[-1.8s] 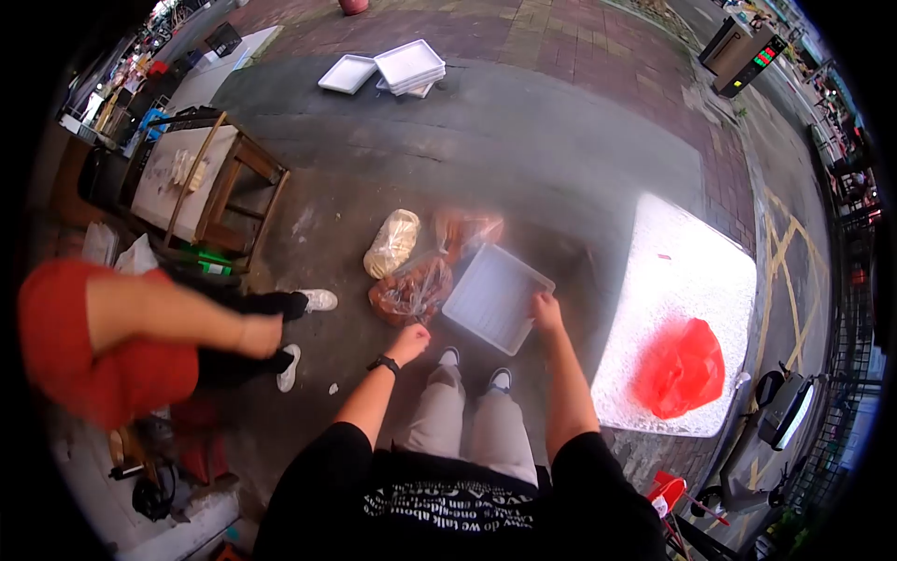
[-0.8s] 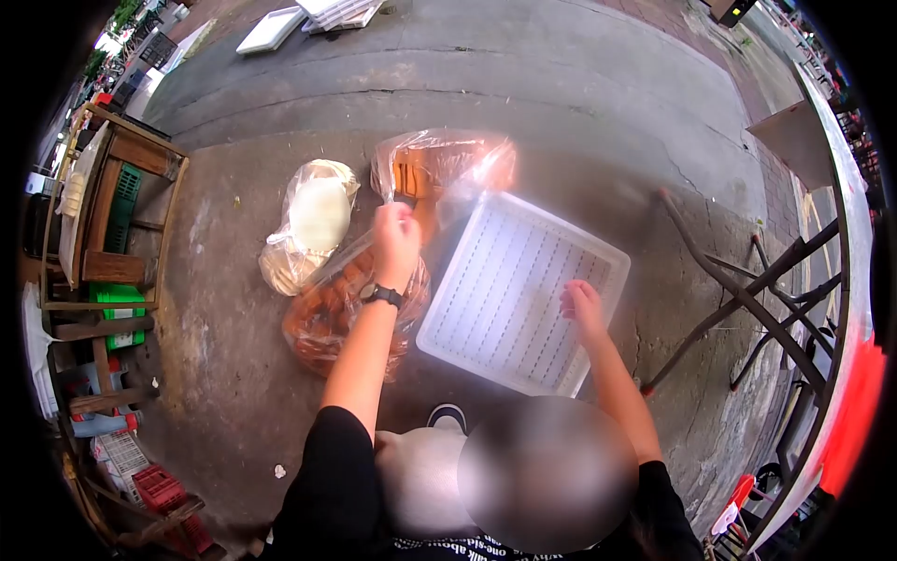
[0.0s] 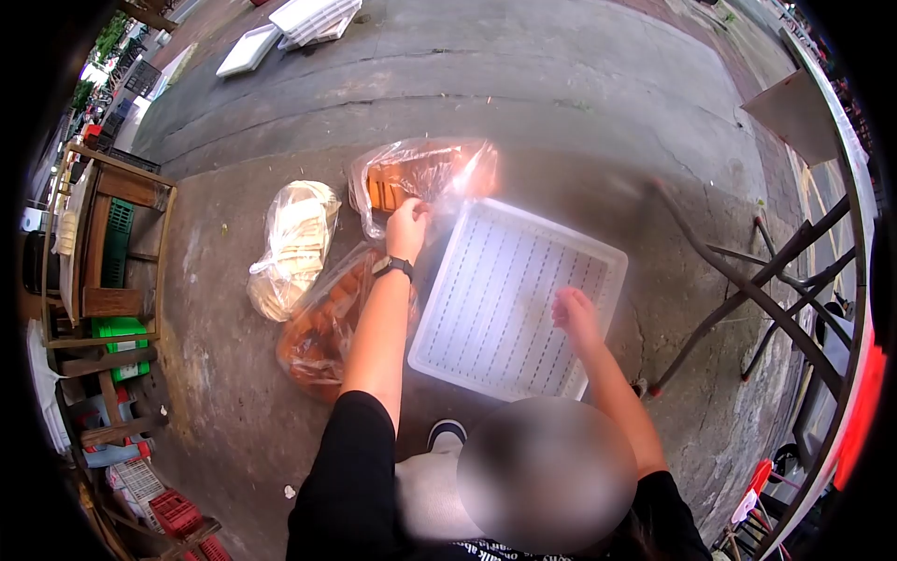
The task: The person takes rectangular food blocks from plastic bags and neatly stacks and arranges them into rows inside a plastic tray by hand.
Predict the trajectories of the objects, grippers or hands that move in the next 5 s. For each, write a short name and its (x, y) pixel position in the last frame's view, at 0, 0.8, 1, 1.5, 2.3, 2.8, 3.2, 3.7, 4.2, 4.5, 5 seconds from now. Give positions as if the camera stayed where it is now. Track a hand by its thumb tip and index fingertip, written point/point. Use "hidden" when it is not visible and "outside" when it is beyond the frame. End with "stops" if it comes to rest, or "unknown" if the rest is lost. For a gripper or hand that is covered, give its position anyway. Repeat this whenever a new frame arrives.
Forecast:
brown rectangular tofu block: hidden (480, 318) (495, 307) (491, 224) (495, 219) (492, 222) (491, 219) (495, 217) stops
left hand: (422, 213)/(421, 204) (462, 304)/(465, 298) (461, 302)/(459, 293) (378, 291)/(383, 287) (413, 277)/(417, 274) (413, 254)/(415, 249) (407, 263)/(411, 260) (411, 263)/(415, 259) (397, 212)/(379, 211) (401, 199)/(399, 207) (391, 199)/(390, 202)
right hand: (562, 293)/(557, 295) (488, 329)/(489, 300) (499, 308)/(500, 300) (495, 231)/(491, 225) (504, 220)/(513, 215) (507, 231)/(506, 221) (498, 224)/(505, 222) (508, 223)/(518, 213) (517, 250)/(522, 244) (530, 258)/(533, 252) (530, 262)/(533, 256)

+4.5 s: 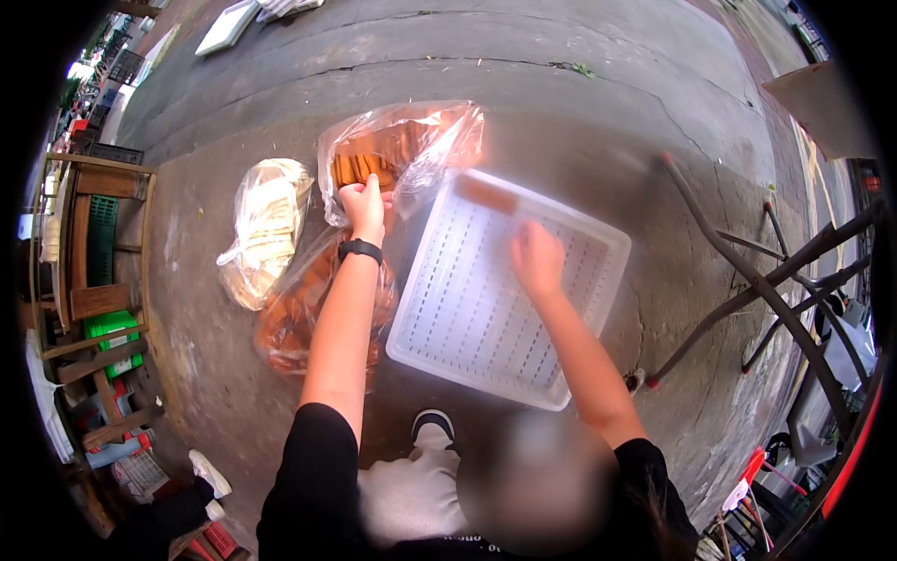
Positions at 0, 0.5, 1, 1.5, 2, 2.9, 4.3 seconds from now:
brown rectangular tofu block: hidden (363, 171) (376, 216) (447, 275) (447, 296) (441, 299) (487, 205)
left hand: (374, 173)/(373, 182) (364, 174)/(363, 176) (357, 231)/(364, 231) (435, 331)/(423, 321) (428, 317)/(435, 311) (439, 328)/(431, 313) (426, 325)/(430, 315)
right hand: (519, 239)/(522, 232) (519, 244)/(523, 236) (485, 248)/(487, 242) (450, 287)/(432, 283) (455, 314)/(459, 301) (442, 326)/(448, 302) (496, 229)/(496, 215)

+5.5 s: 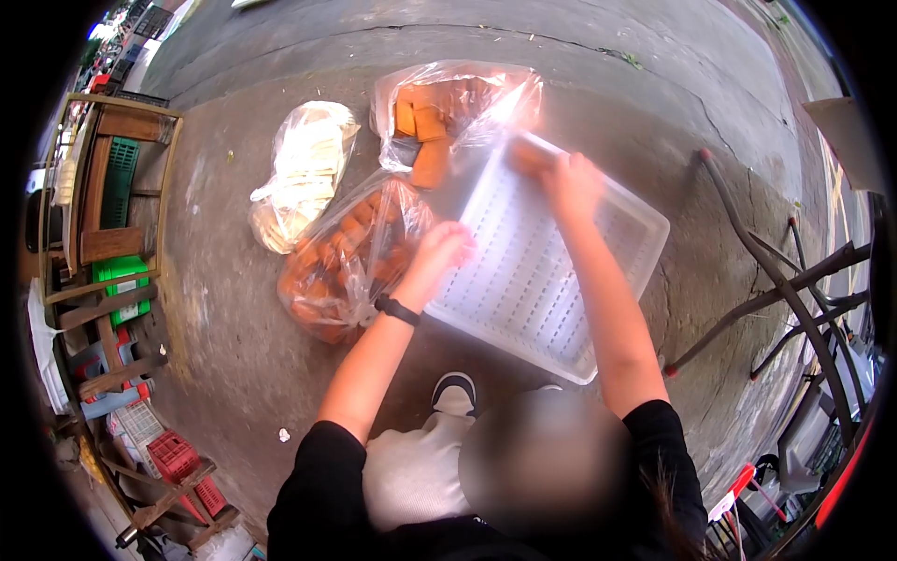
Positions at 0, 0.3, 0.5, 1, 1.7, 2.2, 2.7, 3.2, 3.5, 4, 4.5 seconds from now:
brown rectangular tofu block: hidden hidden hidden hidden (405, 119) (495, 203) (559, 267) (519, 285) (516, 276) (535, 269) (551, 242)
brown rectangular tofu block: hidden hidden hidden hidden (401, 118) (487, 211) (551, 280) (513, 293) (498, 291) (473, 277) (473, 272)
left hand: (463, 236)/(467, 234) (423, 146)/(413, 129) (417, 131)/(390, 112) (425, 125)/(406, 117) (418, 124)/(404, 133) (484, 233)/(476, 217) (553, 304)/(540, 276) (508, 287)/(513, 267) (497, 273)/(500, 251) (466, 264)/(495, 268) (470, 267)/(477, 253)
right hand: (546, 177)/(561, 167) (551, 191)/(560, 186) (557, 198)/(564, 194) (563, 204)/(567, 197) (569, 212)/(572, 206) (524, 212)/(506, 209) (573, 267)/(544, 259) (519, 284)/(505, 274) (509, 276)/(505, 262) (529, 264)/(515, 268) (552, 229)/(551, 225)

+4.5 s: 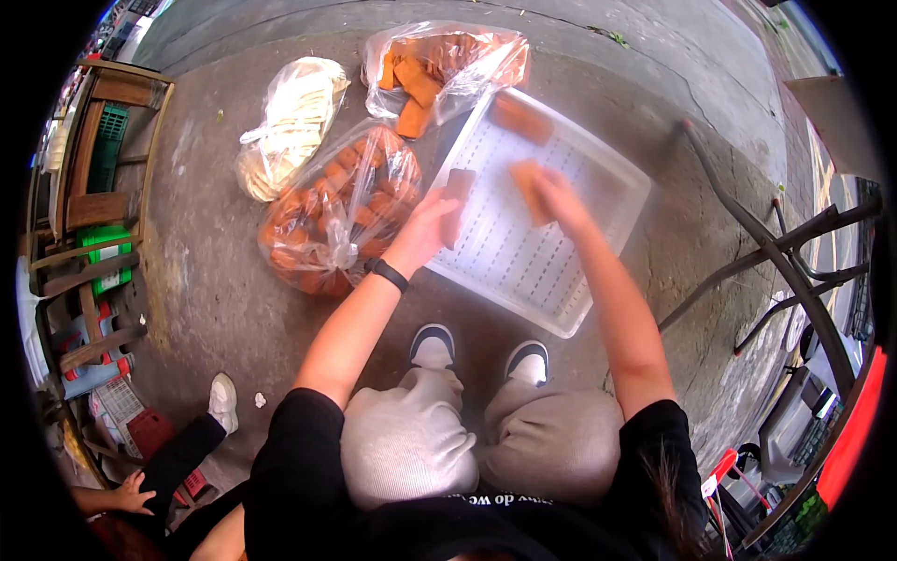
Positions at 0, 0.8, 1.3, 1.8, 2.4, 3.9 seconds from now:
brown rectangular tofu block: (533, 192) (503, 125) (514, 131) stops
brown rectangular tofu block: (454, 208) (434, 277) (420, 235) (526, 188) (568, 191) (545, 156)
red plastic stool: hidden (287, 463) (287, 463) (337, 457) hidden hidden
left hand: (451, 201)/(459, 191) (444, 265)/(451, 247) (434, 223)/(428, 201) (327, 443)/(323, 445) (363, 455)/(350, 449) (430, 227)/(438, 224)
right hand: (533, 174)/(533, 173) (504, 126)/(512, 108) (433, 204)/(428, 198) (542, 174)/(531, 167) (576, 186)/(568, 177) (546, 168)/(545, 159)

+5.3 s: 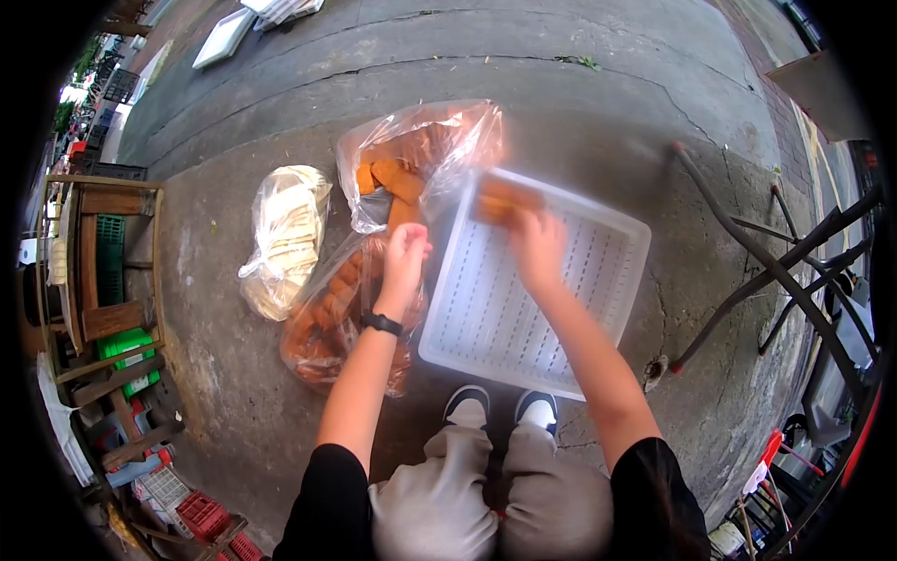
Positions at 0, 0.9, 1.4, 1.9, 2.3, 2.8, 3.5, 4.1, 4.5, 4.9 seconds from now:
brown rectangular tofu block: (398, 180) (394, 198) (475, 289) (518, 223) (499, 219) (490, 219) (502, 222) stops
brown rectangular tofu block: hidden hidden hidden hidden hidden hidden hidden hidden (357, 178) (457, 257)
left hand: (421, 237)/(422, 230) (387, 200)/(391, 196) (467, 273)/(482, 270) (400, 194)/(402, 188) (382, 179)/(358, 163) (378, 184)/(353, 168) (389, 173)/(371, 170) (378, 173)/(369, 172) (362, 175)/(365, 179) (449, 261)/(449, 249)
right hand: (518, 236)/(522, 217) (527, 259)/(528, 255) (482, 275)/(467, 273) (520, 235)/(523, 225) (507, 233)/(500, 222) (502, 225)/(507, 213) (521, 285)/(520, 271) (523, 285)/(521, 276) (524, 281)/(522, 270) (487, 259)/(472, 260)

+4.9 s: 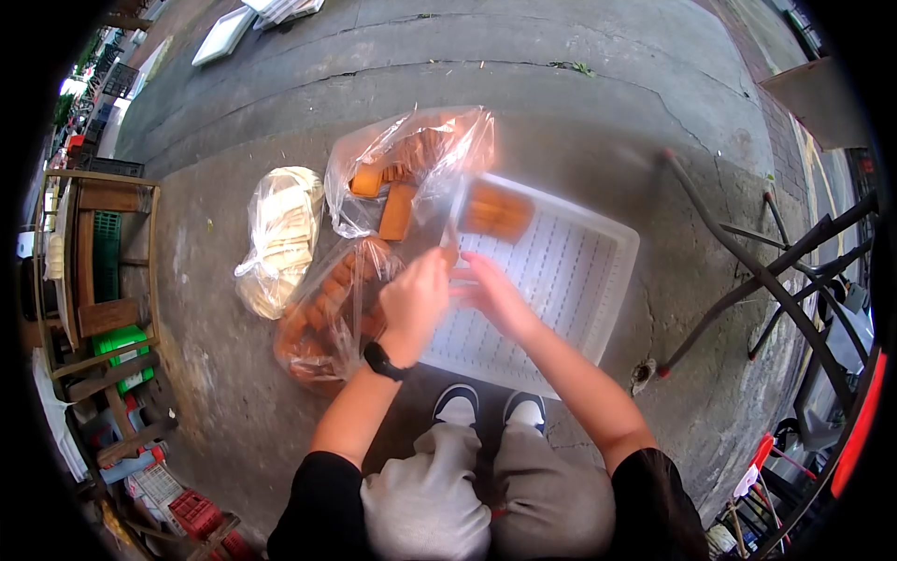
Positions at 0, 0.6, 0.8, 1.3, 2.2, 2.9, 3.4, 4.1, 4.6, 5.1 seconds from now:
brown rectangular tofu block: (446, 261) (493, 261) (486, 251) (479, 234) (491, 232) stops
brown rectangular tofu block: (366, 181) (366, 181) (366, 181) (366, 181) (368, 183) (408, 214) (485, 271) (486, 241) stops
brown rectangular tofu block: hidden hidden hidden hidden hidden hidden hidden hidden (364, 182) (380, 191)
left hand: (439, 264)/(439, 253) (473, 309)/(473, 298) (462, 303)/(462, 293) (463, 298)/(465, 290) (393, 192)/(356, 173) (394, 227)/(410, 231) (494, 309)/(472, 272) (449, 294)/(456, 290) (420, 256)/(427, 253) (375, 194)/(368, 181)
right hand: (475, 263)/(461, 263) (495, 265)/(501, 268) (490, 263)/(498, 262) (490, 237)/(495, 234) (501, 281)/(500, 268) (485, 275)/(480, 268) (494, 274)/(494, 260) (496, 247)/(497, 243) (492, 241)/(494, 235) (498, 255)/(501, 246)

